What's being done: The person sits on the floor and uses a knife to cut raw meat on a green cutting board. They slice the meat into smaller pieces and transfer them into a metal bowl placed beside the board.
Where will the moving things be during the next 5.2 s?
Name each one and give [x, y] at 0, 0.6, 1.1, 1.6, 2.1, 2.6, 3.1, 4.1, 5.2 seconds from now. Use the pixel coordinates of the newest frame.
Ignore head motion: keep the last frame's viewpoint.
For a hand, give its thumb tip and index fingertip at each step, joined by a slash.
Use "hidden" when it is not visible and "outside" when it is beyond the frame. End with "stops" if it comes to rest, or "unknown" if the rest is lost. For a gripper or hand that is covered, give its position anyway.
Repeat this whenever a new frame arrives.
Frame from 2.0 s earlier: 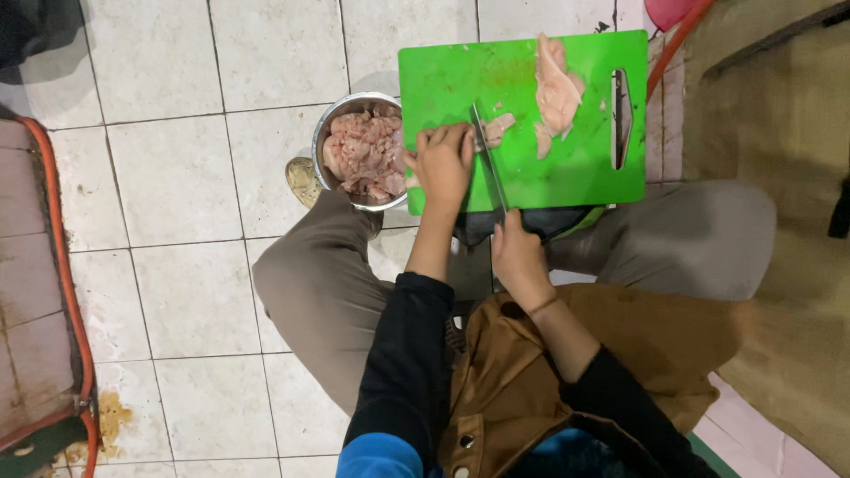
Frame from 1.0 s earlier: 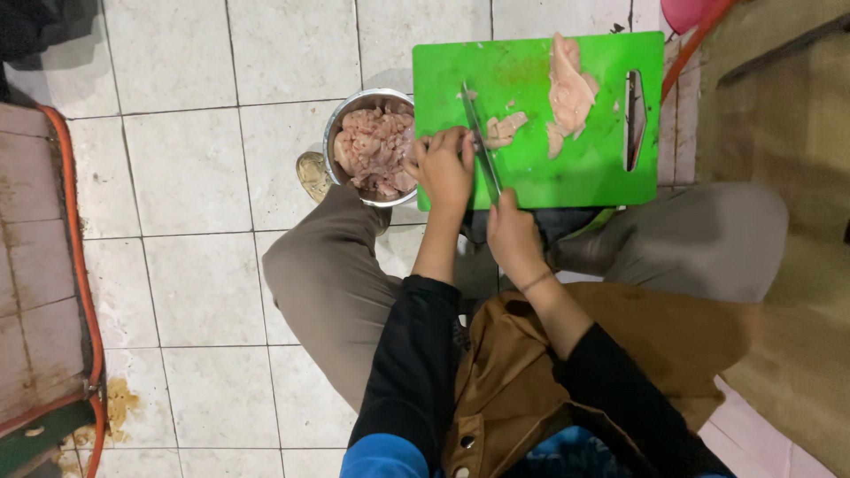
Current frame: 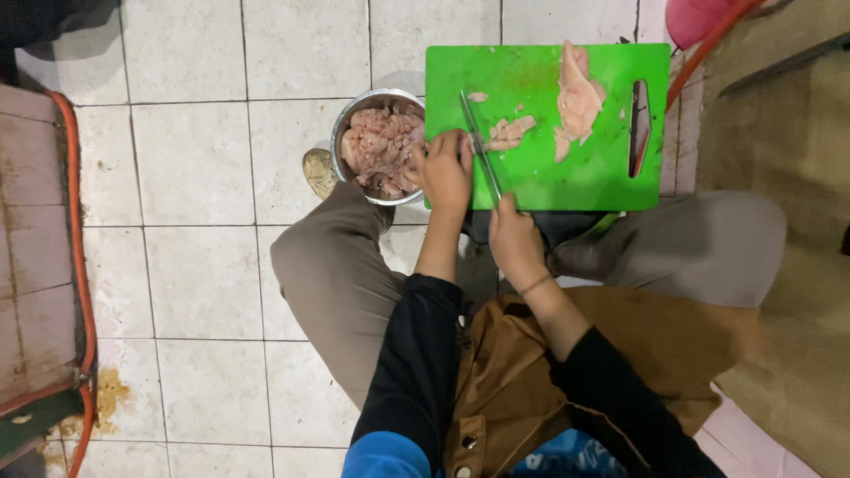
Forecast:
large kitchen knife: [482, 151] [473, 151] [485, 163] [483, 160] [467, 158] [467, 148] [459, 151] [448, 149] [436, 141]
left hand: [465, 143]/[461, 136] [458, 142]/[454, 134] [457, 145]/[453, 137] [436, 148]/[437, 138] [455, 142]/[449, 132] [449, 137]/[447, 131] [441, 145]/[438, 137] [435, 148]/[434, 144] [431, 158]/[426, 150]
right hand: [494, 211]/[503, 199] [487, 207]/[495, 197] [498, 223]/[507, 210] [494, 220]/[502, 212] [480, 219]/[489, 210] [481, 207]/[488, 197] [471, 213]/[479, 202] [463, 206]/[472, 199] [455, 197]/[461, 190]

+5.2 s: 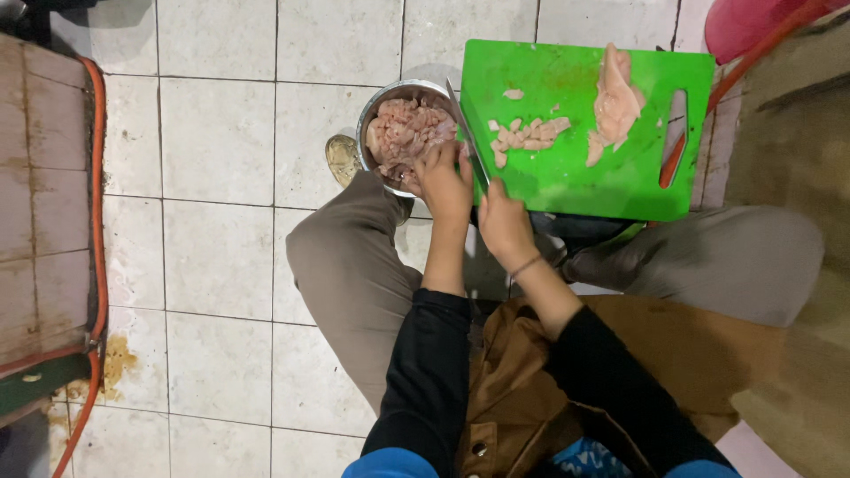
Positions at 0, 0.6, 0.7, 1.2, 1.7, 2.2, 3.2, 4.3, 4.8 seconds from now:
large kitchen knife: [470, 139] [513, 165] [509, 168] [486, 129] [545, 133] [622, 108] [795, 89] [758, 92] [550, 147]
raw meat piece: [615, 104] [615, 104] [615, 104] [615, 104] [615, 104] [615, 104] [615, 104] [564, 89] [501, 113]
left hand: [463, 157]/[458, 148] [486, 157]/[481, 144] [492, 167]/[483, 147] [490, 170]/[483, 155] [503, 130]/[507, 122] [548, 129]/[548, 121] [434, 154]/[436, 144] [551, 92]/[557, 91] [489, 120]/[486, 120]
right hand: [484, 198]/[490, 192] [520, 226]/[529, 217] [517, 230]/[528, 219] [501, 192]/[508, 182] [548, 200]/[556, 192] [615, 179]/[611, 176] [730, 171]/[714, 172] [706, 177]/[685, 179] [548, 200]/[554, 199]

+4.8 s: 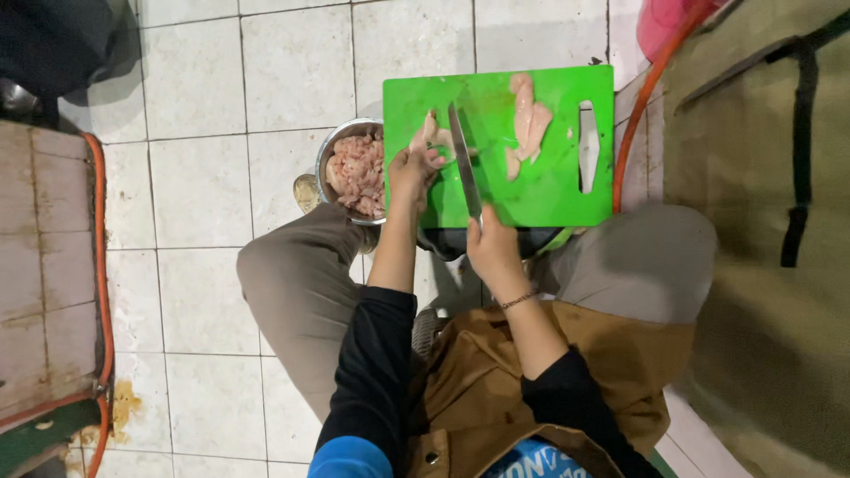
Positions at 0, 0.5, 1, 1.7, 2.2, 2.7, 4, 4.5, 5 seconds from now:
large kitchen knife: [466, 167] [499, 145] [509, 136] [508, 132] [486, 142] [455, 176] [449, 142] [450, 153] [460, 151]
raw meat piece: [428, 141] [424, 141] [443, 165] [447, 177] [432, 147] [431, 139] stops
left hand: [418, 148]/[421, 148] [410, 127]/[410, 131] [442, 161]/[441, 157] [443, 135]/[432, 140] [418, 114]/[413, 99] [429, 165]/[416, 153] [439, 146]/[423, 126] [438, 148]/[433, 135] [435, 144]/[426, 122]
right hand: [470, 217]/[480, 215] [501, 203]/[501, 209] [509, 195]/[508, 200] [505, 195]/[507, 190] [485, 204]/[493, 213] [462, 232]/[470, 229] [461, 199]/[468, 191] [459, 208]/[470, 201] [463, 210]/[473, 208]

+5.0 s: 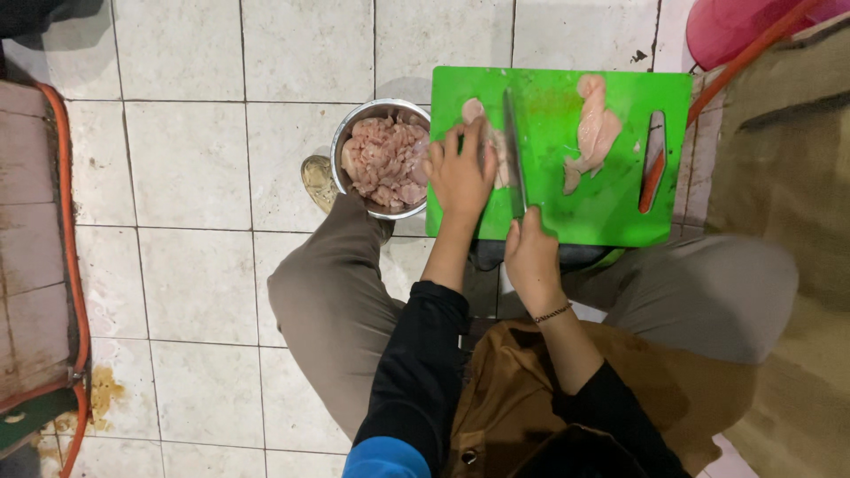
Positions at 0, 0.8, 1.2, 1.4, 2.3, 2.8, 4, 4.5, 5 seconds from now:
large kitchen knife: [515, 157] [536, 152] [537, 156] [504, 163] [490, 155] [480, 107] [495, 141] [496, 182] [564, 182]
left hand: [488, 147]/[482, 122] [492, 165]/[499, 151] [499, 190]/[500, 187] [464, 176]/[455, 150] [473, 123]/[467, 105] [473, 124]/[470, 110] [481, 124]/[476, 106] [481, 122]/[478, 106] [483, 117]/[469, 119]
right hand: [514, 223]/[522, 220] [535, 220]/[541, 214] [535, 219]/[541, 213] [510, 228]/[517, 216] [492, 219]/[502, 210] [486, 175]/[491, 164] [494, 209]/[503, 195] [502, 244]/[509, 232] [555, 257]/[558, 252]

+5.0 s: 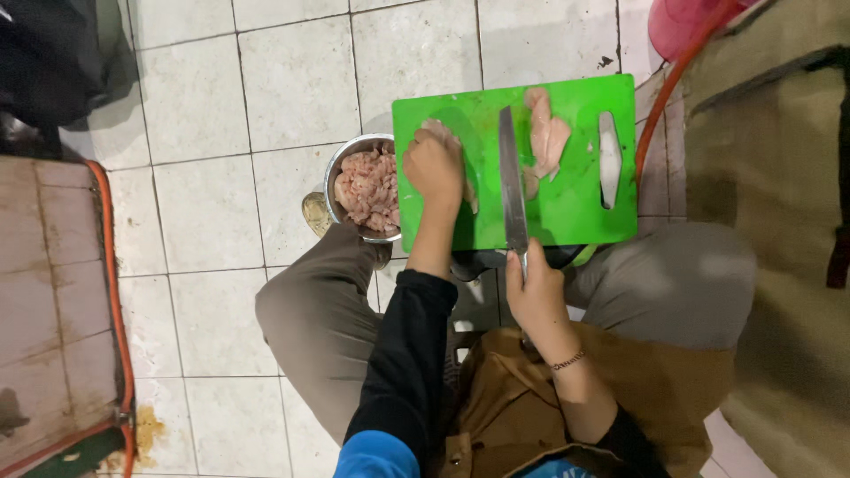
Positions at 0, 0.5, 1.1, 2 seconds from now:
large kitchen knife: [513, 186] [464, 221] [498, 201] [441, 172]
raw meat piece: [452, 149] [421, 138] [403, 138] [444, 185]
thin raw meat strip: [469, 189] [469, 189] [480, 151] [489, 163]
left hand: [444, 138]/[430, 141] [426, 145]/[411, 133] [406, 144]/[398, 133] [438, 192]/[434, 181]
right hand: [513, 257]/[518, 252] [482, 274]/[486, 268] [500, 260]/[507, 260] [459, 232]/[465, 227]

